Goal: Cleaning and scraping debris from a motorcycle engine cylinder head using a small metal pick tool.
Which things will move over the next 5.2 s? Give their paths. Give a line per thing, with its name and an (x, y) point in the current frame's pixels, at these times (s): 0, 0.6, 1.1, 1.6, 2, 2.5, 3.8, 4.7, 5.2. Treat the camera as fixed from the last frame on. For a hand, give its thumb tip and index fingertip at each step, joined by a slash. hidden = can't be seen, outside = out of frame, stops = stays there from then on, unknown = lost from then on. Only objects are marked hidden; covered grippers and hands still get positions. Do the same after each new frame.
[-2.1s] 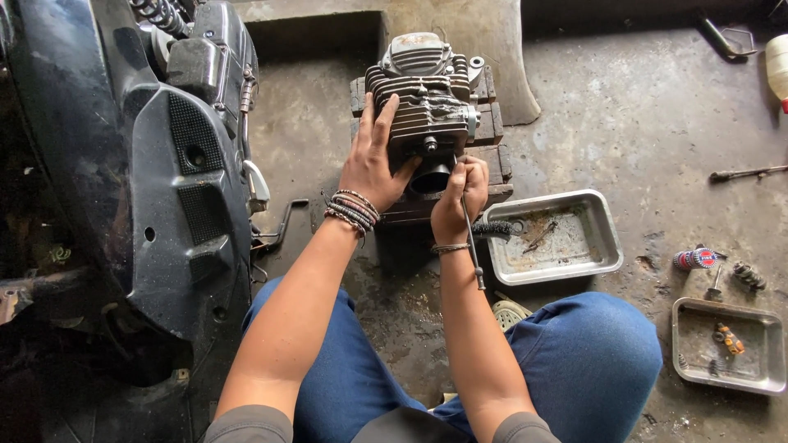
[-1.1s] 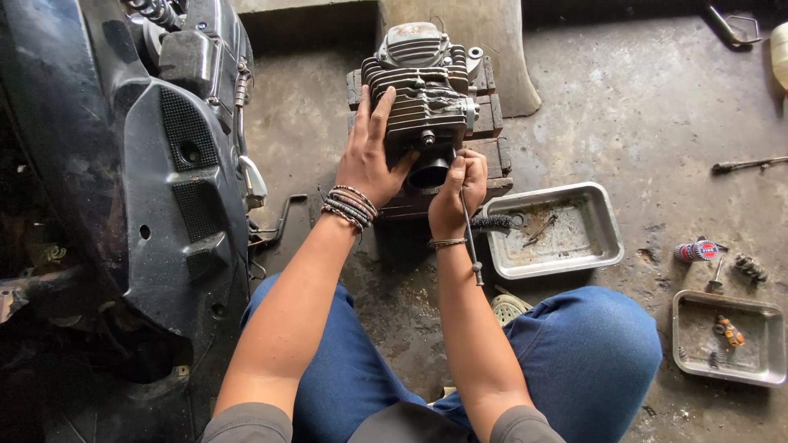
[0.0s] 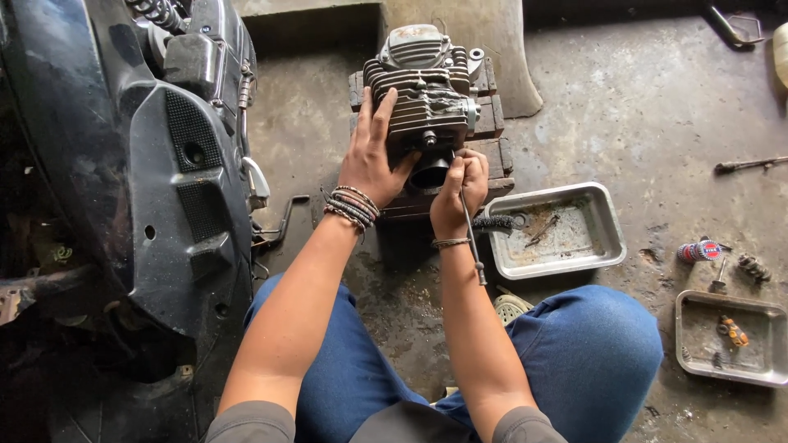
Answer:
metal T-handle pick tool: (469, 224) (468, 225) (469, 224) (471, 225) (494, 212) (501, 218) (468, 160) (502, 141) (495, 145)
left hand: (418, 151)/(392, 89) (416, 154)/(392, 91) (417, 156)/(394, 93) (419, 155)/(395, 92) (419, 155)/(395, 92) (414, 151)/(394, 89) (422, 121)/(419, 136) (422, 143)/(375, 77) (422, 140)/(376, 74)
right hand: (458, 158)/(449, 176) (461, 161)/(451, 178) (460, 162)/(451, 182) (461, 159)/(451, 180) (472, 156)/(455, 173) (484, 167)/(472, 173) (449, 151)/(445, 145) (482, 139)/(484, 140) (485, 141)/(480, 140)

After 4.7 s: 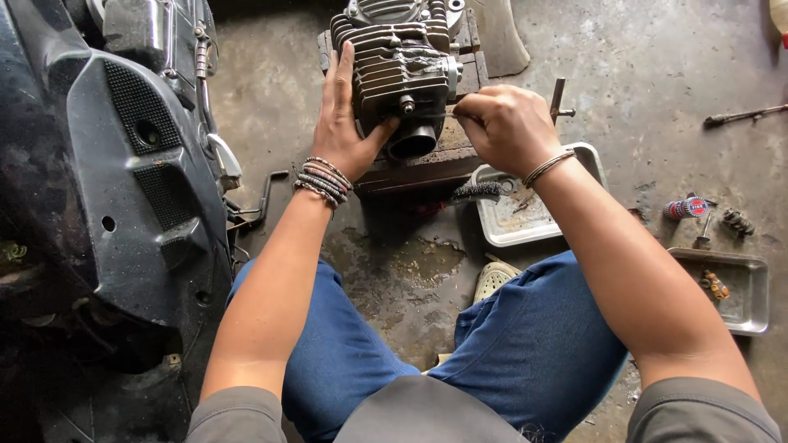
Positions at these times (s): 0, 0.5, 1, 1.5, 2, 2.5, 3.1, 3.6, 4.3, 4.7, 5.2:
metal T-handle pick tool: (483, 114) (476, 119) (479, 122) (477, 123) (485, 124) (485, 128) (487, 136) (477, 143) (471, 145) hidden hidden
right hand: (462, 113)/(464, 115) (466, 116)/(460, 114) (467, 123)/(465, 119) (466, 122)/(463, 120) (467, 120)/(467, 119) (472, 125)/(468, 125) (469, 129)/(469, 129) (466, 135)/(463, 135) (456, 139)/(456, 142) (439, 120)/(455, 157) (438, 118)/(452, 155)

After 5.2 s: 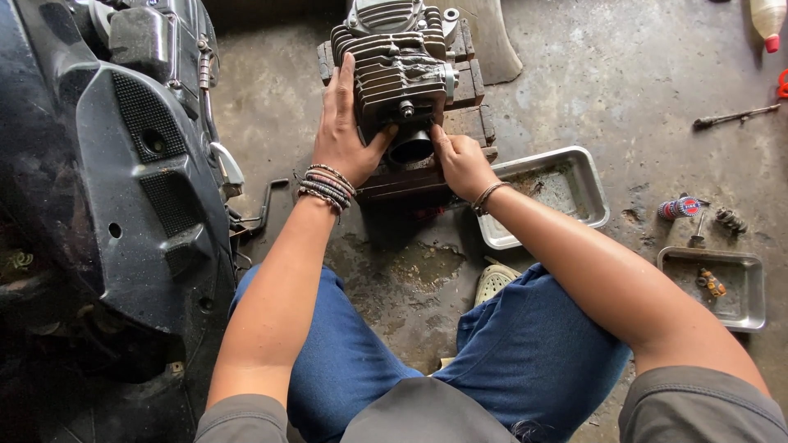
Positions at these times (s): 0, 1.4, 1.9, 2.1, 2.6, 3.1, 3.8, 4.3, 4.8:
right hand: (435, 131)/(449, 166) (437, 129)/(445, 165) (436, 128)/(440, 161) (435, 132)/(445, 159) (436, 126)/(444, 161) (439, 131)/(436, 156) (434, 131)/(440, 158) stops

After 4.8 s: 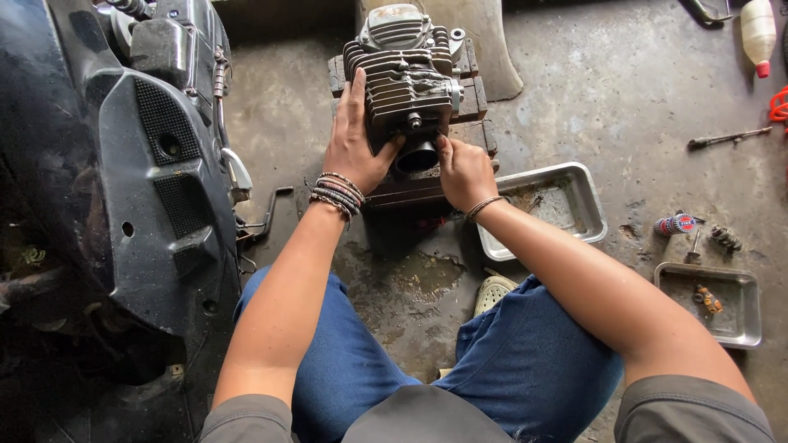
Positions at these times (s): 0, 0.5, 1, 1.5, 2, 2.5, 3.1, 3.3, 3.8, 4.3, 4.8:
metal T-handle pick tool: hidden hidden (476, 163) (511, 138) (526, 123) (519, 136) (511, 136) (516, 135) (508, 136) stops
left hand: (399, 140)/(360, 74) (398, 140)/(358, 72) (404, 138)/(361, 73) (404, 138)/(362, 75) (403, 138)/(362, 75) (401, 136)/(361, 73) (405, 141)/(384, 72) (401, 137)/(386, 71) (395, 100)/(382, 68) (398, 98)/(382, 68) (411, 112)/(385, 72)
right hand: (440, 137)/(448, 165) (440, 140)/(451, 164) (443, 138)/(456, 161) (453, 127)/(478, 147) (456, 124)/(469, 121) (453, 124)/(480, 144) (445, 131)/(469, 145) (454, 129)/(482, 145) (445, 134)/(469, 148) (442, 134)/(466, 149) (449, 133)/(472, 149)

